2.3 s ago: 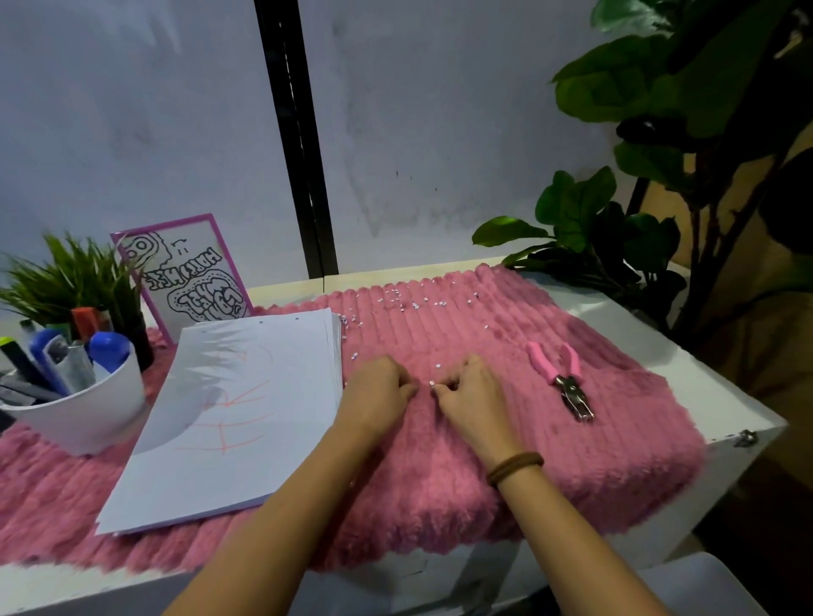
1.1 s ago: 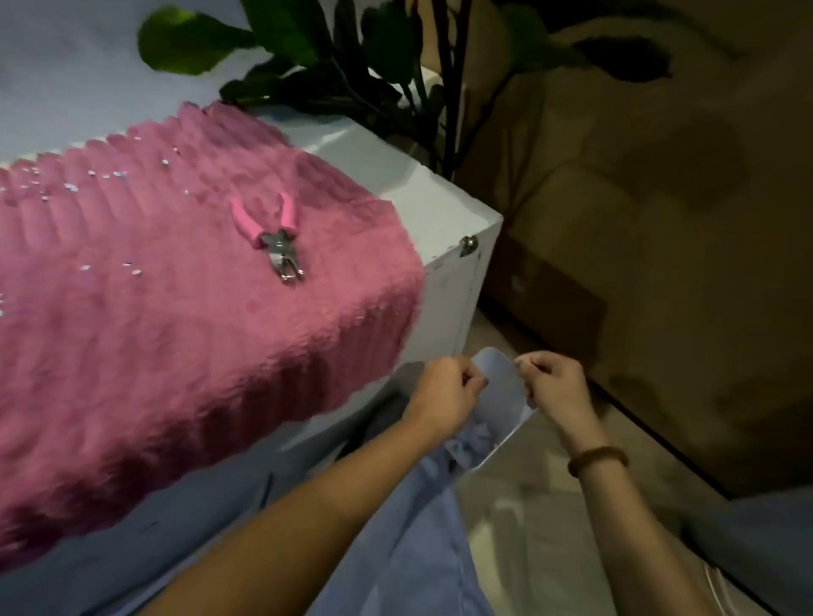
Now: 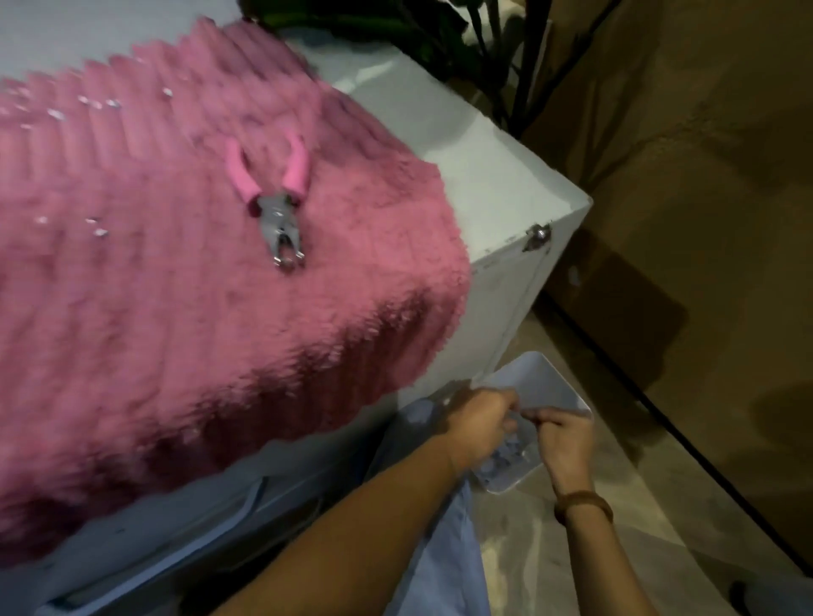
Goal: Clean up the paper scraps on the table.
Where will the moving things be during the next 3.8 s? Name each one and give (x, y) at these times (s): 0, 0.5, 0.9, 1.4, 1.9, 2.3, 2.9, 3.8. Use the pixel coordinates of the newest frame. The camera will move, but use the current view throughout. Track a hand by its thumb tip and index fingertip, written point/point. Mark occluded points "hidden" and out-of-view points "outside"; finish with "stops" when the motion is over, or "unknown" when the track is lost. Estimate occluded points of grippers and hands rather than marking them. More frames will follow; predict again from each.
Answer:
small white paper scraps: (97, 227) (97, 227) (86, 230) (103, 202) (98, 238) (66, 202) (50, 207) (551, 387)
left hand: (512, 416)/(515, 409) (53, 386)/(79, 372) outside outside outside outside outside (494, 384)/(479, 405)
right hand: (540, 426)/(530, 416) (247, 53)/(257, 32) (74, 233)/(77, 221) (106, 189)/(74, 201) (105, 242)/(76, 240) (62, 191)/(65, 205) (42, 190)/(59, 211) (554, 389)/(543, 392)

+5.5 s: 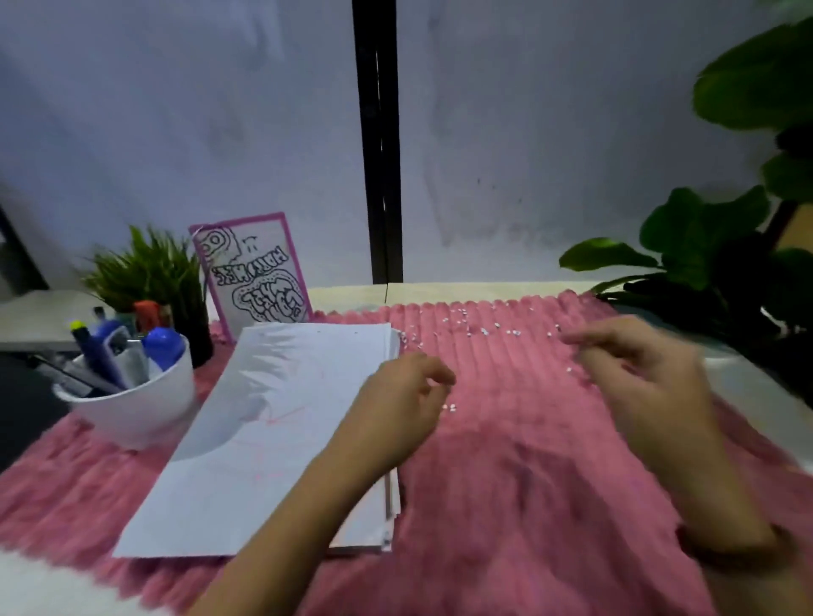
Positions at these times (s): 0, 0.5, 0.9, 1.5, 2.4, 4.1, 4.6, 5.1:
small white paper scraps: (450, 408) (447, 406) (448, 388) (448, 386) (451, 387) hidden hidden hidden
left hand: (453, 380)/(462, 379) (429, 418)/(416, 409) (394, 374)/(393, 379) (404, 394)/(402, 398) (411, 415)/(405, 421) outside unknown
right hand: (580, 340)/(560, 330) (447, 414)/(446, 402) (453, 389)/(449, 390) (453, 386)/(449, 389) (453, 385)/(451, 395) outside unknown

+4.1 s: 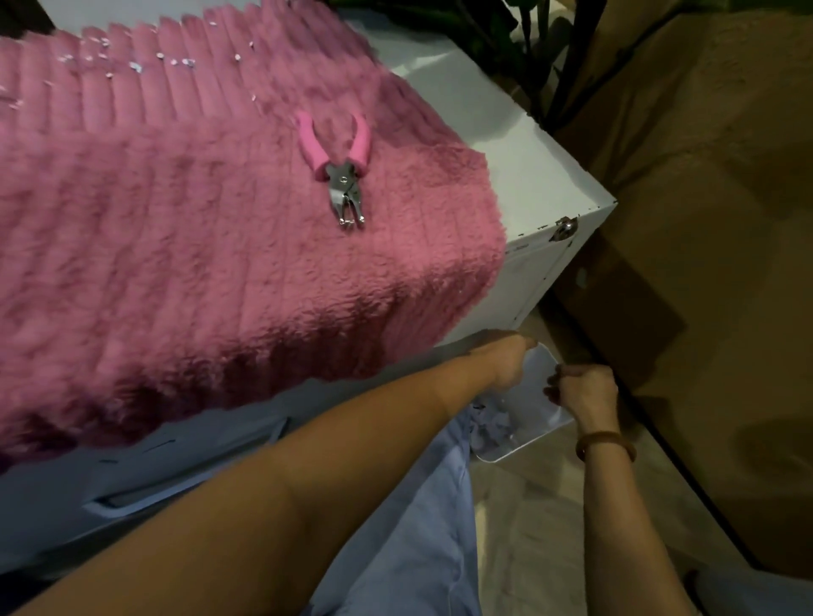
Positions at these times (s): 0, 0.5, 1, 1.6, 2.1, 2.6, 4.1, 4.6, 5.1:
small white paper scraps: outside outside outside outside (6, 123) outside hidden hidden hidden

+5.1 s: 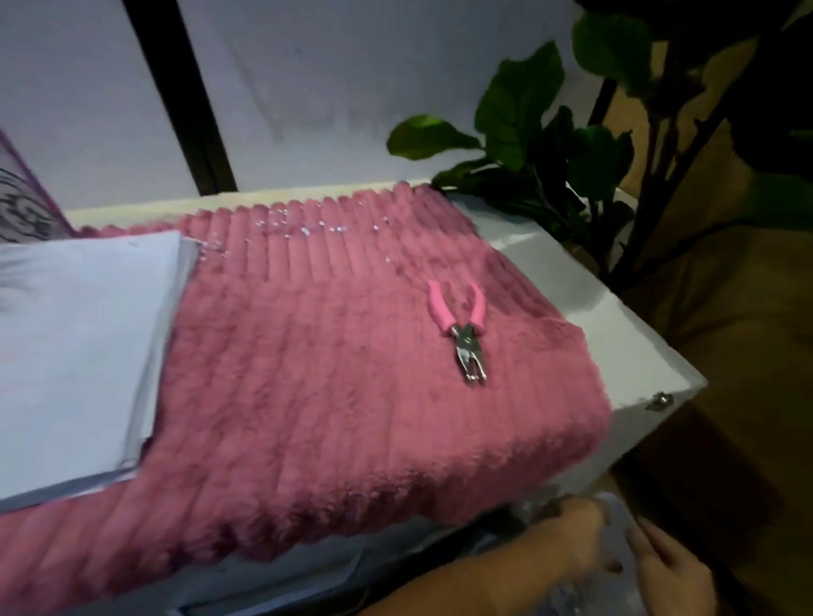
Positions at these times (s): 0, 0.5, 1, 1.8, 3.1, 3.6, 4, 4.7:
small white paper scraps: (211, 248) (211, 248) (211, 248) (215, 234) (222, 165) (563, 216) (670, 512) hidden

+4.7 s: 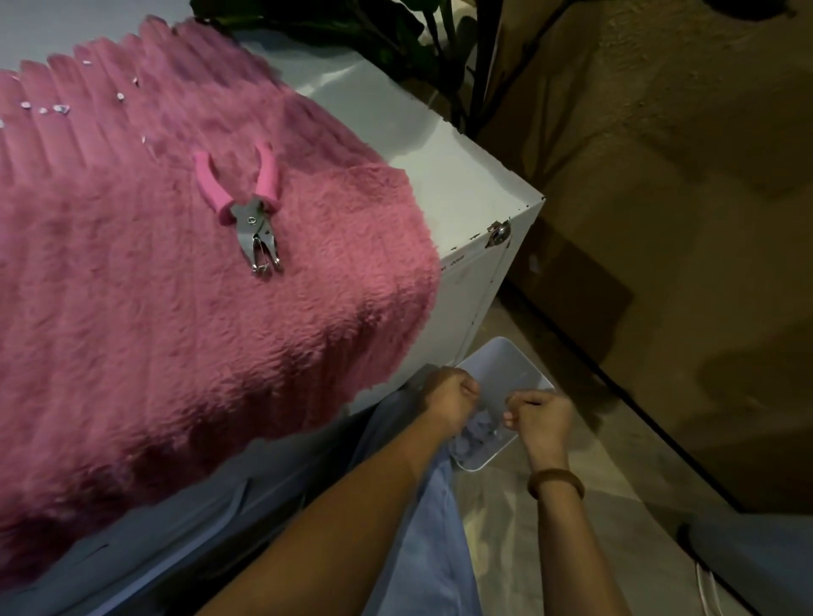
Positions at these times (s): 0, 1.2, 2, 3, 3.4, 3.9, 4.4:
left hand: (468, 395)/(479, 398) outside outside outside outside outside outside
right hand: (513, 403)/(507, 400) (221, 42)/outside (170, 140)/(169, 152) (165, 117)/(160, 138) (151, 78)/(126, 87) outside outside

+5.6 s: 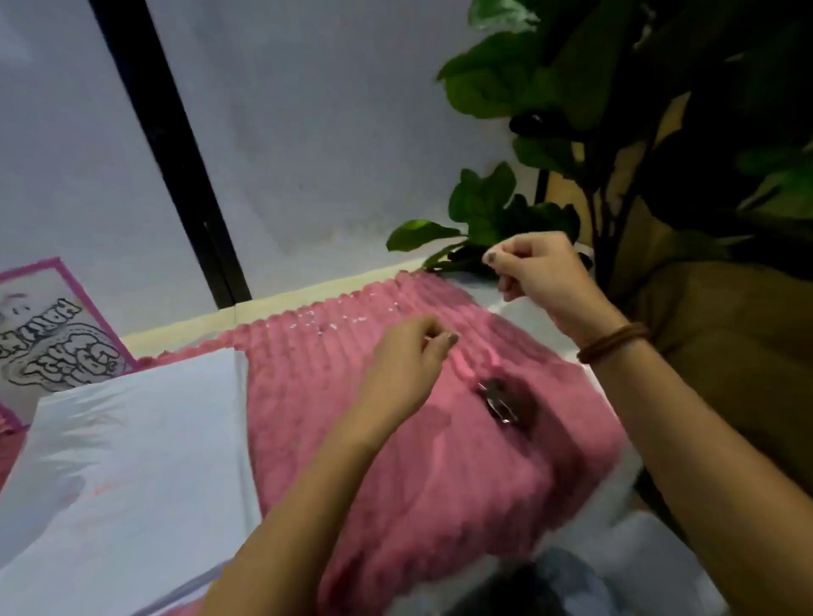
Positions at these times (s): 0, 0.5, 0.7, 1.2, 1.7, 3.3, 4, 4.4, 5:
left hand: (452, 332)/(450, 346) (716, 575)/(724, 582) (673, 560)/(684, 567) (635, 560)/(639, 559) (659, 581)/(650, 539) (262, 328)/(281, 316) (158, 342)/(165, 336) (169, 341)/(172, 336) (206, 324)/(207, 320)
right hand: (492, 253)/(488, 268) (734, 545)/(727, 563) (701, 567)/(687, 572) (682, 569)/(697, 576) (674, 571)/(685, 572) (370, 299)/(348, 292) (280, 321)/(276, 333) (283, 308)/(277, 317) (309, 300)/(308, 303)

